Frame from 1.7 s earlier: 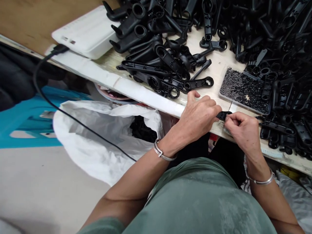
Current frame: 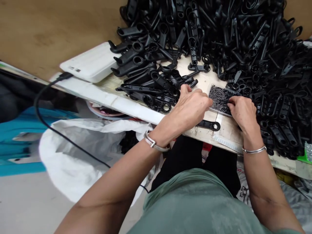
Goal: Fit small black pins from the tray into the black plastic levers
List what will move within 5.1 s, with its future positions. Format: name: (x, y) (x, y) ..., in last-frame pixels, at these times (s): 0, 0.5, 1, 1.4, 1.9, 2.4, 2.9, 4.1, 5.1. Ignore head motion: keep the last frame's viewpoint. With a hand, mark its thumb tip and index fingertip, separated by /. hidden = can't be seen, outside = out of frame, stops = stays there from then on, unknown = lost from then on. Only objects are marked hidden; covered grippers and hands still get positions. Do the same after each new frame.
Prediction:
small black pin: hidden hidden (233, 109) (231, 111) (227, 103) (224, 101) (225, 103) (207, 116) (228, 139)
left hand: (204, 105)/(204, 113) (210, 99)/(215, 106) (213, 100)/(217, 103) (217, 99)/(223, 100) (224, 104)/(228, 101) (218, 102)/(225, 100) (220, 103)/(229, 98) (200, 121)/(200, 113) (224, 139)/(223, 132)
right hand: (229, 105)/(228, 103) (234, 105)/(229, 104) (233, 110)/(233, 107) (232, 112)/(232, 109) (226, 105)/(224, 106) (223, 104)/(220, 104) (223, 105)/(222, 109) (207, 118)/(206, 116) (231, 142)/(230, 137)

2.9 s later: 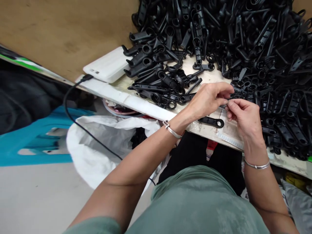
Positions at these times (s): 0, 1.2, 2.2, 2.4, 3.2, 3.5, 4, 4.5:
small black pin: (228, 100) (211, 113) (231, 135) (232, 138) (233, 144) stops
left hand: (224, 101)/(232, 95) (204, 117)/(203, 110) (227, 135)/(225, 128) (228, 138)/(227, 131) (236, 146)/(227, 136) (236, 147)/(227, 137) stops
right hand: (227, 102)/(226, 106) (210, 114)/(209, 113) (234, 138)/(233, 134) (234, 141)/(233, 137) (237, 145)/(235, 141) (236, 149)/(236, 144) stops

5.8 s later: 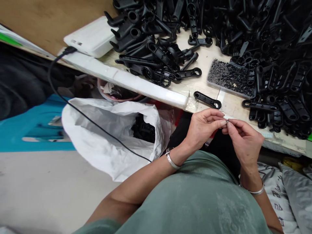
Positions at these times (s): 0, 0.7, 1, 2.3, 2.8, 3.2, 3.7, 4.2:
black plastic lever: (208, 100) (208, 100) (208, 101) (212, 108) stops
small black pin: (227, 121) (220, 121) (224, 116) (220, 108) hidden hidden hidden hidden
left hand: (230, 123)/(223, 116) (220, 122)/(217, 119) (205, 105)/(209, 105) (208, 110)/(208, 116) (210, 111)/(213, 113) (210, 113)/(215, 114) (211, 112)/(215, 114) (208, 112)/(214, 112)
right hand: (227, 123)/(226, 122) (222, 124)/(219, 124) (226, 118)/(222, 120) (221, 110)/(220, 112) (223, 111)/(221, 117) (225, 111)/(224, 118) (226, 110)/(223, 115) (220, 109)/(221, 112)

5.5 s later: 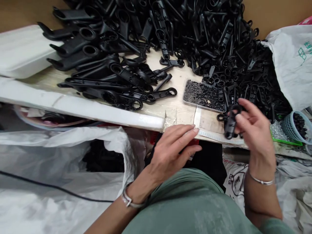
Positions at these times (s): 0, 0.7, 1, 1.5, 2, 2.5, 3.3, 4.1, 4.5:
black plastic lever: (232, 122) (250, 120) (246, 118) stops
black plastic lever: (163, 94) (163, 94) (163, 94) (169, 97) (194, 117) (195, 120) (188, 120) stops
left hand: (196, 143)/(199, 133) (152, 107)/(154, 109) (153, 95)/(157, 103) (162, 100)/(163, 108) (187, 124)/(189, 128) (184, 124)/(188, 132) (181, 124)/(181, 128) (174, 101)/(175, 107) (199, 96)/(200, 99)
right hand: (235, 116)/(237, 101) (253, 112)/(254, 104) (234, 121)/(234, 108) (215, 126)/(213, 120) (200, 112)/(202, 105) (200, 121)/(198, 112) (212, 113)/(210, 111) (201, 96)/(198, 97) (203, 96)/(203, 103)

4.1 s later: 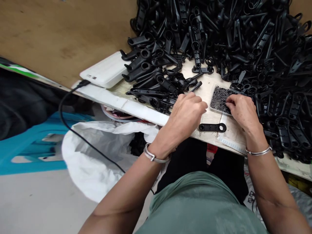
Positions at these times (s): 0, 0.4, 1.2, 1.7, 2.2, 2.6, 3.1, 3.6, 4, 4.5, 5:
small black pin: hidden hidden hidden hidden hidden (244, 109) (239, 126) (233, 132) (230, 132) (240, 136) (244, 135)
left hand: (202, 108)/(202, 113) (227, 104)/(228, 107) (221, 104)/(226, 105) (233, 100)/(235, 100) (220, 108)/(220, 106) (221, 118)/(219, 113) (235, 128)/(227, 121) (237, 133)/(226, 121) (237, 134)/(226, 122) (239, 136)/(228, 125) (246, 139)/(233, 129)
right hand: (228, 103)/(225, 104) (231, 104)/(231, 111) (241, 107)/(239, 108) (231, 99)/(231, 103) (241, 114)/(242, 114) (244, 111)/(241, 110) (239, 127)/(242, 122) (233, 132)/(238, 127) (233, 133)/(229, 131) (240, 138)/(241, 134) (244, 137)/(241, 135)

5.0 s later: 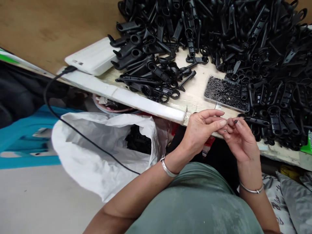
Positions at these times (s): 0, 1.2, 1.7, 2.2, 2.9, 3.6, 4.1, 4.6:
small black pin: (235, 122) (228, 125) (226, 125) (225, 124) (225, 123) (216, 119) hidden hidden
left hand: (235, 121)/(225, 115) (232, 125)/(224, 119) (232, 126)/(223, 120) (224, 128)/(226, 120) (201, 118)/(204, 122) (205, 120)/(205, 124) (205, 121)/(207, 121) (206, 123)/(208, 122)
right hand: (235, 123)/(233, 122) (227, 127)/(228, 125) (227, 127)/(226, 126) (227, 126)/(223, 126) (227, 124)/(224, 127) (217, 120)/(217, 122) stops

